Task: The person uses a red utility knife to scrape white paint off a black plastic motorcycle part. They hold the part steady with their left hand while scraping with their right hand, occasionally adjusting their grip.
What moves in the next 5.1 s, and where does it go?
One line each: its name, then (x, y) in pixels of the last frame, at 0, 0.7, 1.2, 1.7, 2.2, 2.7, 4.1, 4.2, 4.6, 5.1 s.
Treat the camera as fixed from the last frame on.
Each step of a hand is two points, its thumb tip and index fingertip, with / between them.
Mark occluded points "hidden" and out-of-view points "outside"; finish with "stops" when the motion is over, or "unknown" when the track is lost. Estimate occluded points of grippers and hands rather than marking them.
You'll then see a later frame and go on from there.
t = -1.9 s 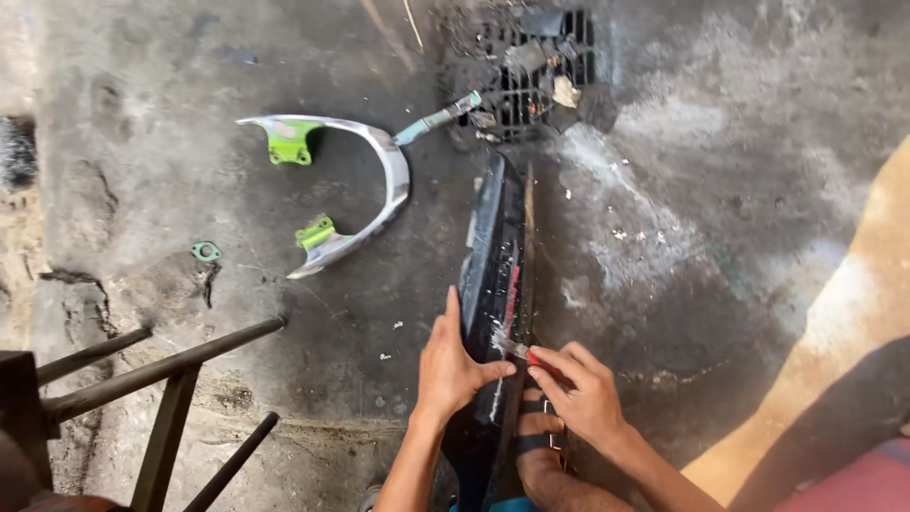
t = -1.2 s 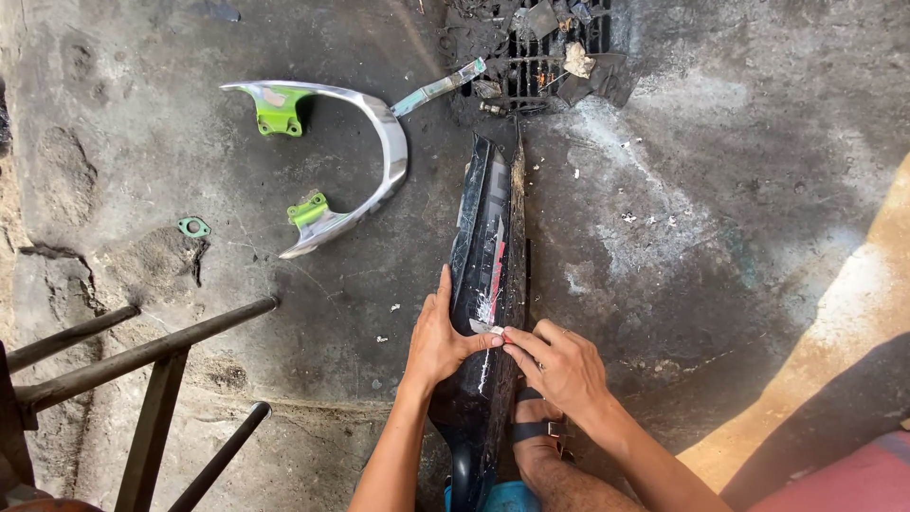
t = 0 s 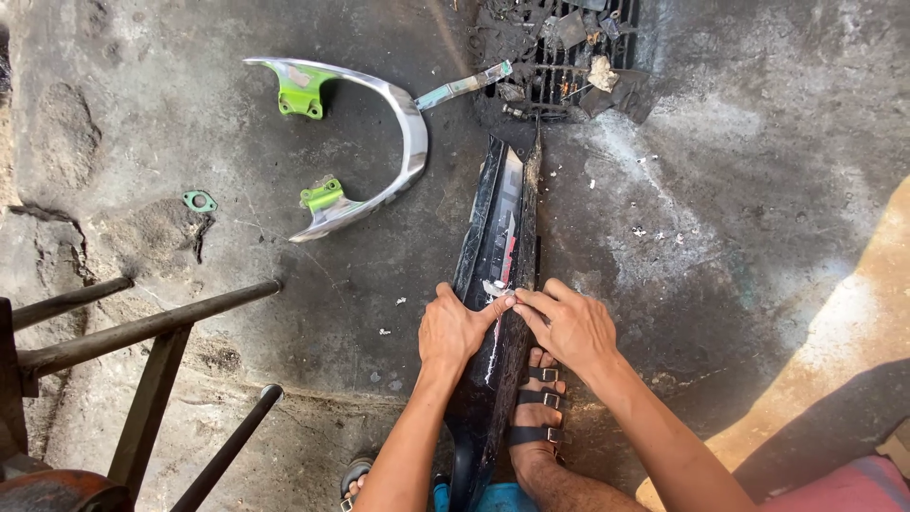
red utility knife: (515, 296) (532, 324) (519, 316) (523, 294) (517, 314) (517, 296) (519, 320) (518, 320) (522, 318) (523, 302)
left hand: (513, 300)/(453, 301) (522, 339)/(457, 272) (513, 323)/(456, 275) (515, 302)/(459, 282) (512, 321)/(456, 268) (515, 302)/(457, 283) (514, 324)/(455, 270) (514, 328)/(455, 270) (520, 326)/(458, 274) (520, 310)/(455, 280)
right hand: (527, 310)/(521, 299) (541, 334)/(535, 315) (531, 326)/(522, 317) (532, 306)/(528, 296) (529, 326)/(523, 316) (528, 305)/(524, 299) (529, 327)/(523, 318) (529, 331)/(523, 321) (533, 328)/(526, 320) (530, 316)/(526, 304)

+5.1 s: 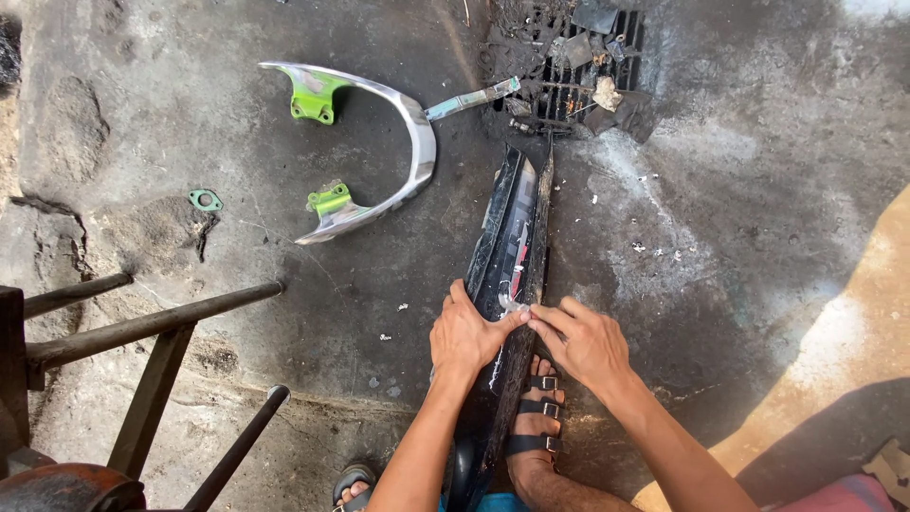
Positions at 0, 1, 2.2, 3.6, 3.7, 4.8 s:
red utility knife: (529, 311) (527, 304) (528, 316) (531, 313) (532, 301) (523, 333)
left hand: (527, 319)/(462, 289) (526, 310)/(466, 285) (520, 342)/(459, 281) (526, 341)/(463, 284) (527, 342)/(463, 284) (524, 351)/(462, 283)

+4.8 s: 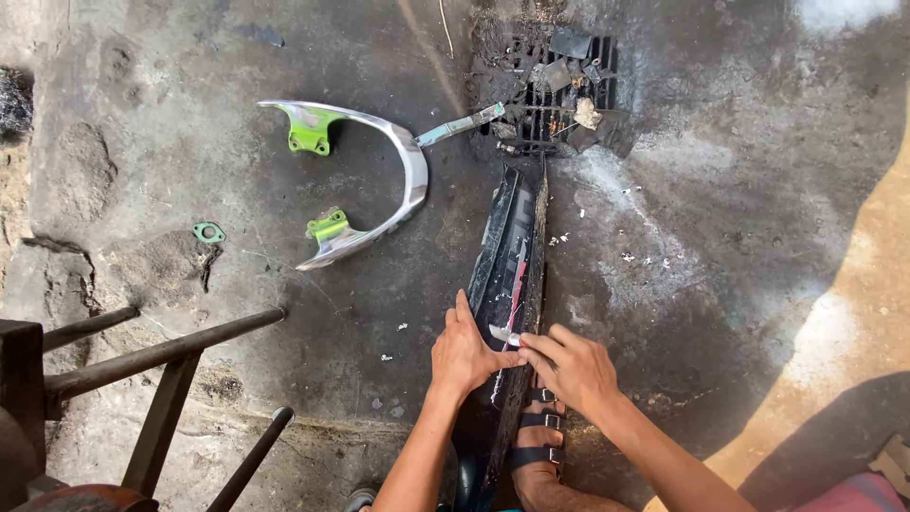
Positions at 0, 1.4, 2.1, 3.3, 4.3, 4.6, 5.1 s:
left hand: (523, 360)/(459, 296) (517, 362)/(460, 292) (514, 342)/(459, 295) (513, 333)/(456, 300) stops

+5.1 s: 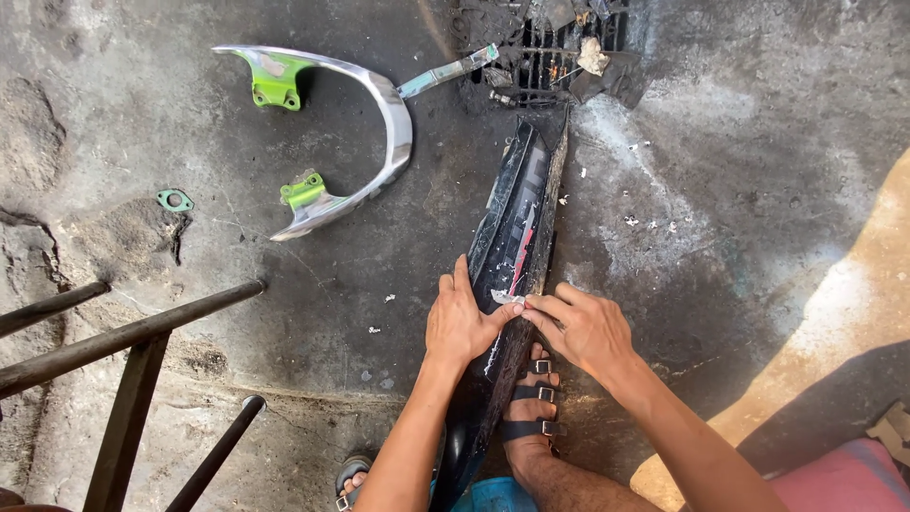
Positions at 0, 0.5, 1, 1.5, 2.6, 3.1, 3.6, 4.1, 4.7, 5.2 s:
red utility knife: (525, 303) (517, 320) (519, 317) (521, 317) (528, 319) (529, 325) (529, 325) (533, 316) (533, 309) (532, 304)
left hand: (521, 306)/(460, 260) (513, 326)/(459, 263) (516, 324)/(458, 261) (517, 322)/(458, 261) (525, 324)/(463, 261) (525, 331)/(464, 263) (527, 332)/(464, 263) (528, 327)/(463, 263) (529, 318)/(461, 264) (524, 315)/(460, 268)
right hand: (536, 310)/(534, 305) (527, 327)/(524, 321) (530, 328)/(527, 321) (531, 325)/(529, 319) (535, 325)/(534, 317) (536, 333)/(535, 326) (538, 335)/(536, 326) (539, 328)/(538, 320) (539, 322)/(537, 314) (536, 318)/(536, 310)

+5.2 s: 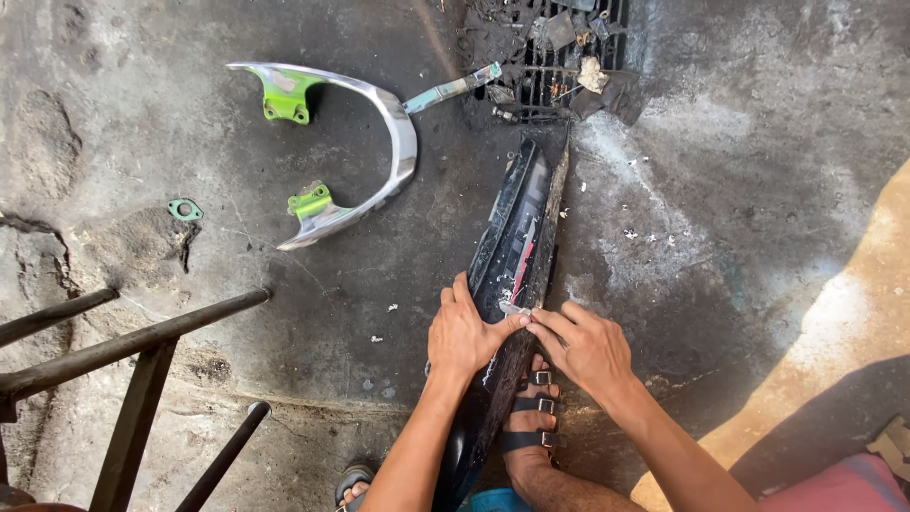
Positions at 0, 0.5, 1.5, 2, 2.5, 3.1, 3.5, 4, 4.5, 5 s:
red utility knife: (532, 314) (527, 329) (532, 328) (536, 321) (533, 332) (525, 334) (524, 327) (528, 313) (526, 326) (527, 316)
left hand: (524, 325)/(461, 278) (525, 336)/(464, 276) (529, 335)/(461, 274) (534, 327)/(462, 272) (533, 336)/(465, 274) (514, 339)/(465, 271) (516, 331)/(467, 270) (520, 318)/(466, 274) (523, 331)/(464, 276) (524, 323)/(464, 276)

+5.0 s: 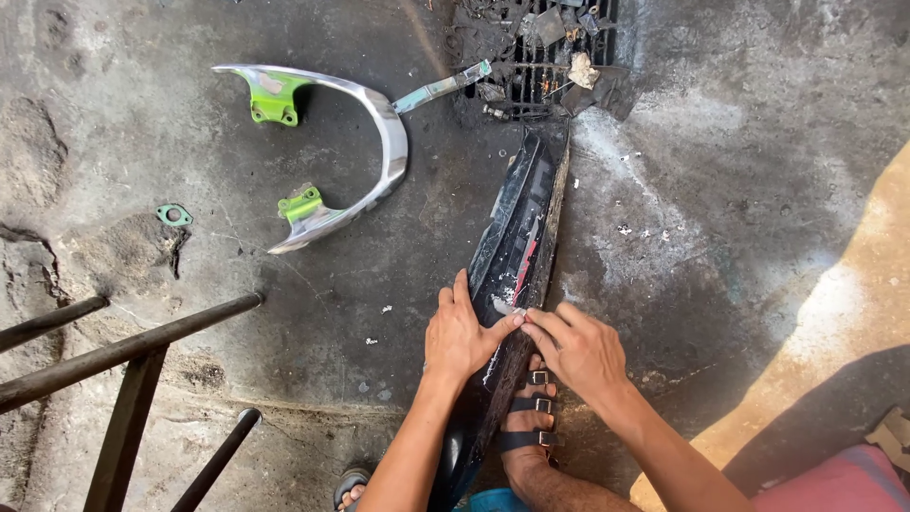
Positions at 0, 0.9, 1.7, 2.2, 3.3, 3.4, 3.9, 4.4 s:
red utility knife: (525, 314) (528, 310) (522, 326) (524, 319) (524, 326) (525, 318) (527, 310) (533, 281)
left hand: (521, 322)/(461, 275) (524, 317)/(463, 274) (515, 333)/(462, 272) (512, 345)/(467, 268) (513, 333)/(457, 277) stops
right hand: (533, 329)/(531, 321) (536, 323)/(535, 315) (526, 338)/(528, 329) (530, 329)/(529, 321) (528, 332)/(526, 320) (528, 327)/(527, 314) (529, 316)/(528, 308) (534, 294)/(535, 285)

